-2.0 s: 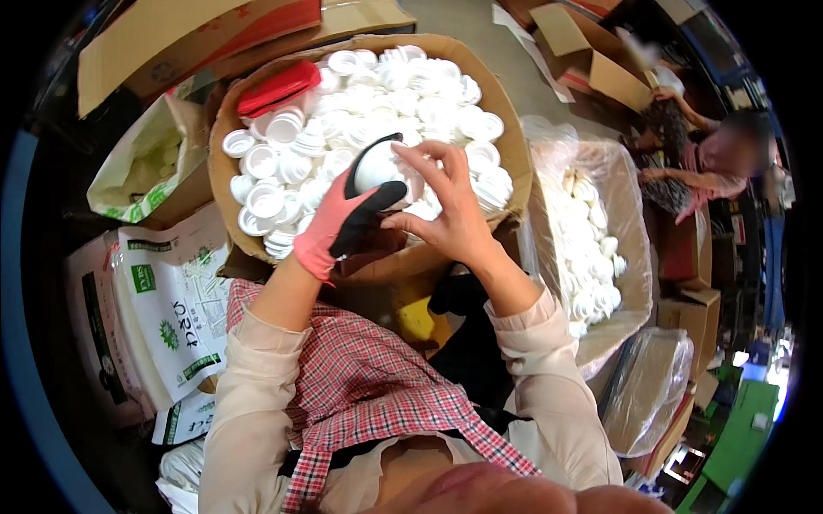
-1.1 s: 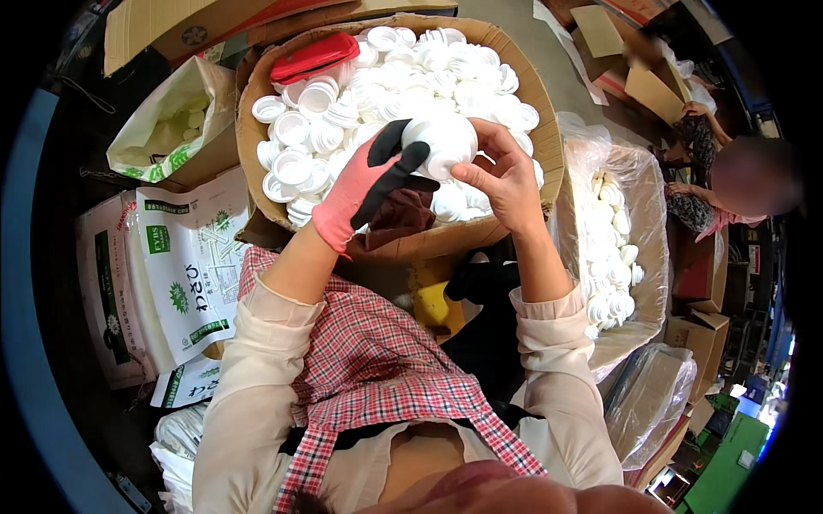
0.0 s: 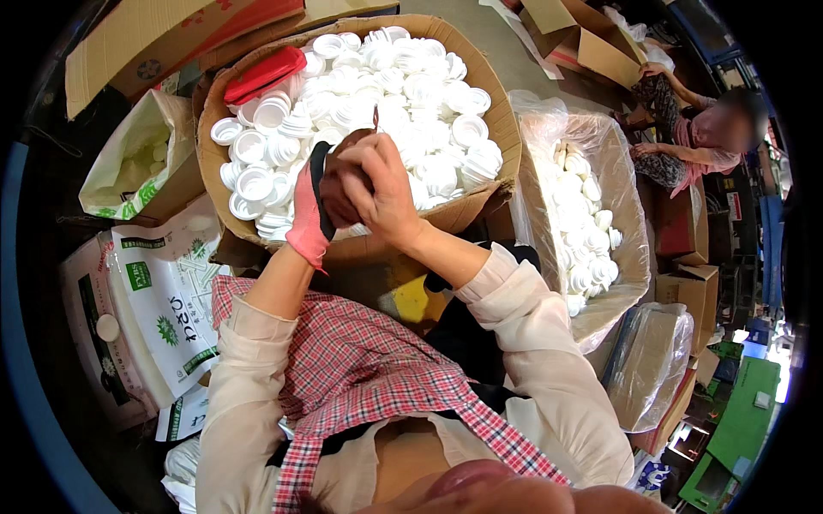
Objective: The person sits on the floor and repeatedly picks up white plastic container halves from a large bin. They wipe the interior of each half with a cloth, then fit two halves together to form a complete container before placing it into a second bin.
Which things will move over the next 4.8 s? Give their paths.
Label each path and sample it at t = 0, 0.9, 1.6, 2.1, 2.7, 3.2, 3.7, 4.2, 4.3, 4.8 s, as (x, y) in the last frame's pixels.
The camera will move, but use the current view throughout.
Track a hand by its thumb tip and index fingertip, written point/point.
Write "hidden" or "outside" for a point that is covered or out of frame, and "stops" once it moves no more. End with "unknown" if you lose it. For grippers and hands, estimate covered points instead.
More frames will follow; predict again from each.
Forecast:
assembled white plastic container: (342, 173) (337, 154) (302, 142) (300, 155) (328, 159) (284, 146) (375, 154) (603, 253) (586, 259) hidden
brown cloth: (345, 177) (375, 182) (361, 196) (355, 175) (353, 154) (358, 192) (364, 201) stops
left hand: (331, 148)/(353, 147) (346, 149)/(322, 131) (309, 156)/(285, 118) (312, 164)/(297, 130) (340, 157)/(328, 145) (309, 150)/(298, 127) (374, 179)/(373, 148) (367, 166)/(374, 158) (368, 168)/(376, 160) (359, 160)/(367, 153)
right hand: (346, 175)/(346, 160) (353, 219)/(332, 157) (369, 172)/(374, 139) (371, 171)/(374, 156) (356, 190)/(345, 174) (356, 198)/(351, 177) (375, 194)/(379, 146) (607, 250)/(615, 251) (588, 254)/(599, 259) (550, 279)/(556, 264)

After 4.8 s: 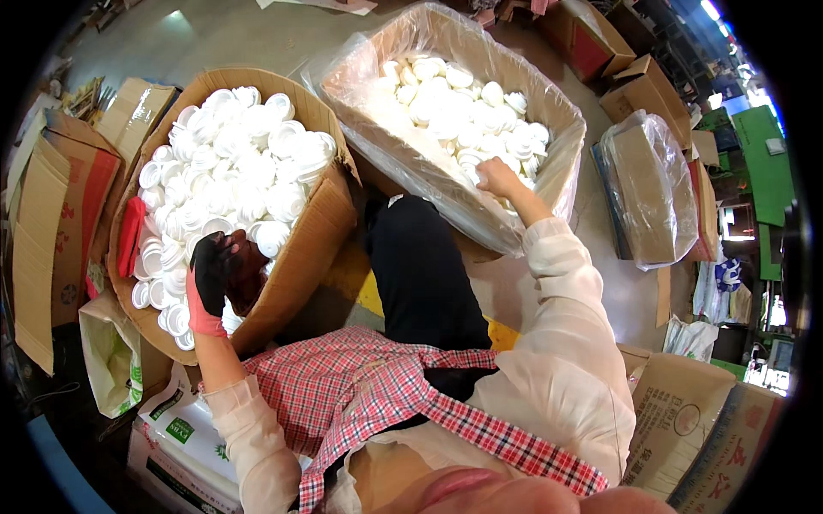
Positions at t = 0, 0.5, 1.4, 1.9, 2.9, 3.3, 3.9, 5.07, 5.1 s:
left hand: (217, 249)/(221, 236) (219, 248)/(224, 238) (236, 246)/(239, 242) (239, 248)/(245, 244) (246, 246)/(250, 245) stops
right hand: (480, 188)/(476, 170) (437, 117)/(453, 100) (422, 128)/(448, 116) (508, 209)/(503, 185) (536, 155)/(549, 160) (531, 169)/(544, 157) (540, 168)/(548, 161) (547, 147)/(551, 140) (547, 148)/(550, 141)

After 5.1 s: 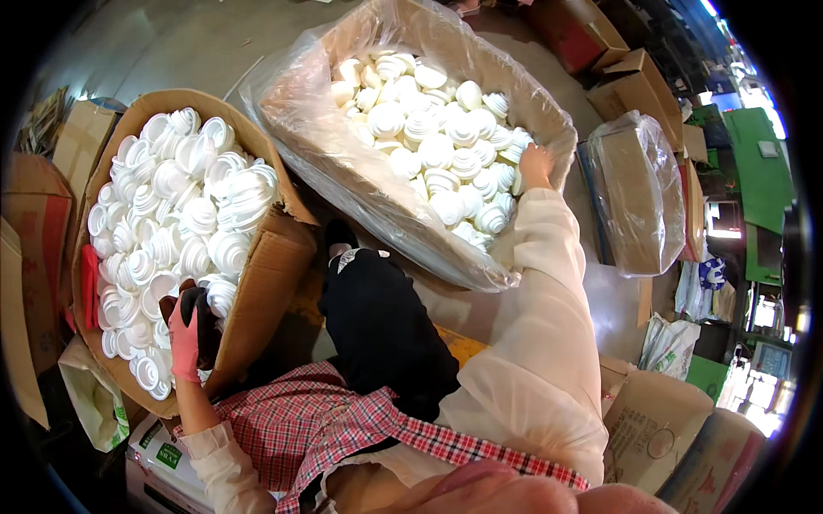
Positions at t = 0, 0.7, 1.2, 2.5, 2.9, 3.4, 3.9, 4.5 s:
left hand: (200, 303)/(203, 293) (190, 308)/(190, 293) (201, 306)/(201, 289) (200, 304)/(204, 289) (201, 303)/(203, 287) (215, 304)/(209, 290) (216, 318)/(206, 303) (201, 309)/(197, 302)
right hand: (528, 155)/(533, 146) (230, 355)/(219, 349) (219, 345)/(218, 345) (228, 342)/(224, 343) (228, 339)/(227, 337) (222, 340)/(221, 329) (222, 338)/(224, 324) (219, 344)/(220, 333)

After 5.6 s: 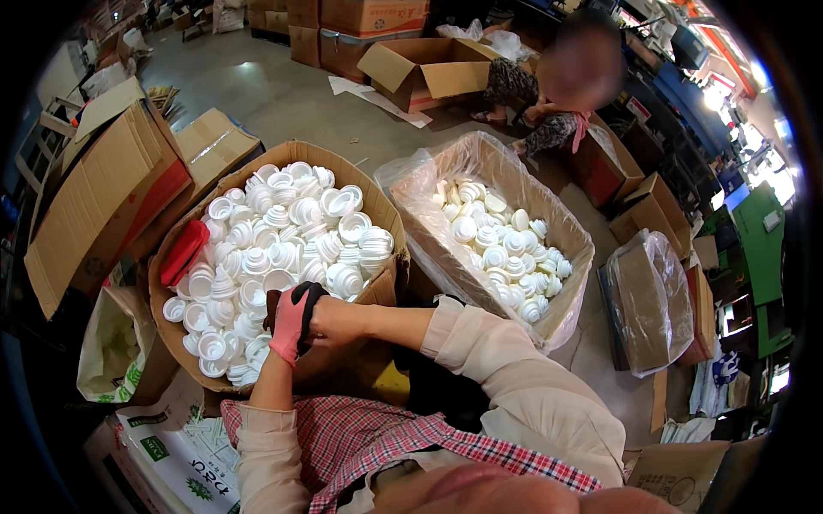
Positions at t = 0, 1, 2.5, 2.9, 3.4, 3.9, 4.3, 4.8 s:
left hand: (319, 298)/(319, 297) (308, 283)/(304, 278) (311, 297)/(305, 286) (322, 294)/(324, 288) (326, 296)/(318, 284) (198, 356)/(182, 342) (224, 436)/(213, 439) (228, 359)/(218, 355)
right hand: (312, 342)/(316, 334) (309, 330)/(303, 321) (320, 341)/(313, 338) (318, 338)/(306, 332) (316, 354)/(298, 336) (298, 356)/(294, 353) (302, 367)/(295, 359) (314, 370)/(306, 362)

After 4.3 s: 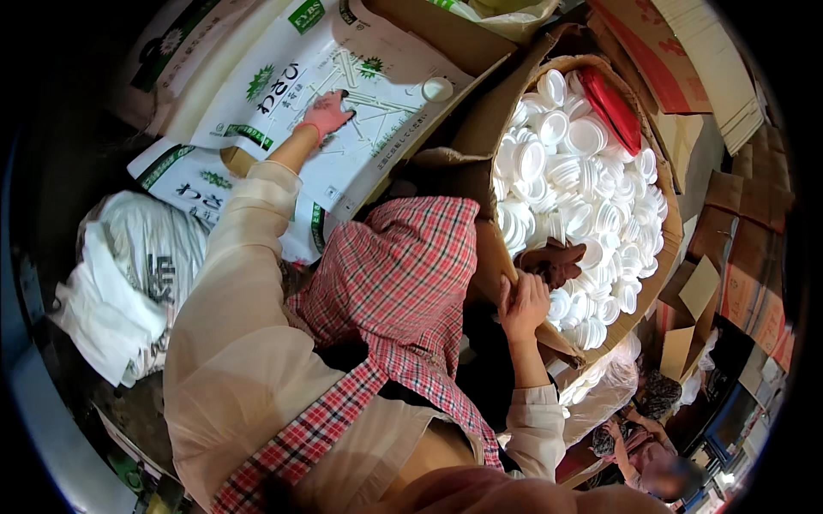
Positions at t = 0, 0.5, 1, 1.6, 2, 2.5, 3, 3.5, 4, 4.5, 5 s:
brown cloth: (552, 262) (552, 262) (552, 262) (555, 261) (544, 251) (598, 257) (599, 278) (612, 304) (609, 308) (608, 315) (601, 311)
shallow cream container half: (437, 89) (438, 91) (271, 170) (333, 114) (606, 171) (619, 238) (623, 308) (594, 201) (610, 292) (610, 296) (614, 297)
shallow cream container half: hidden (277, 198) (277, 198) (328, 120) hidden hidden hidden hidden hidden hidden hidden
left hand: (352, 112)/(341, 93) (447, 108)/(448, 93) (292, 154)/(285, 150) (333, 120)/(333, 110) (602, 183)/(612, 151) (588, 260)/(611, 265) (613, 284)/(633, 275) (598, 162)/(598, 154) (601, 281)/(616, 277) (598, 288)/(621, 266) (596, 286)/(609, 280)
right hand: (506, 277)/(516, 270) (503, 293)/(513, 284) (509, 283)/(516, 278) (531, 274)/(543, 268) (550, 260)/(559, 253) (580, 267)/(602, 265) (608, 272)/(616, 267) (619, 296)/(620, 285) (609, 294)/(628, 291) (609, 291)/(621, 293) (573, 292)/(581, 286)

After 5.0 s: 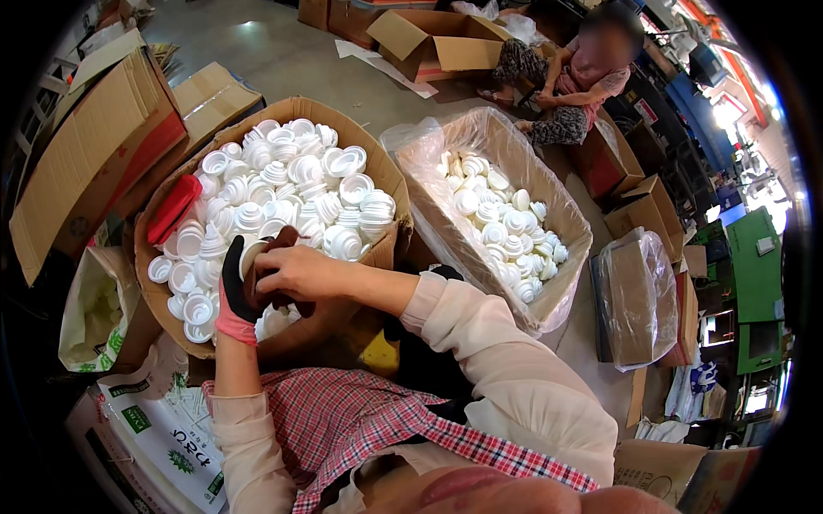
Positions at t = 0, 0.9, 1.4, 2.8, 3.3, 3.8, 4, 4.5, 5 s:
brown cloth: (276, 270) (264, 314) stops
shallow cream container half: (255, 263) (231, 251) (259, 244) (234, 255) (246, 259) (260, 257) (258, 257) (261, 250) (281, 214)
ribbed white container half: hidden (363, 187) (288, 223) (289, 219) (279, 237) (272, 248) (269, 248) (271, 247) (287, 219)
left hand: (270, 264)/(271, 242) (191, 245)/(237, 213) (207, 231)/(262, 204) (182, 249)/(230, 210) (216, 248)/(248, 217) (280, 253)/(260, 214) (280, 260)/(259, 219) (266, 260)/(258, 216) (261, 249)/(261, 224)
right hand: (278, 288)/(266, 285) (366, 186)/(375, 180) (308, 224)/(308, 208) (306, 235)/(293, 192) (296, 261)/(272, 214) (283, 277)/(267, 225) (282, 277)/(265, 227) (283, 279)/(269, 208) (306, 246)/(305, 198)

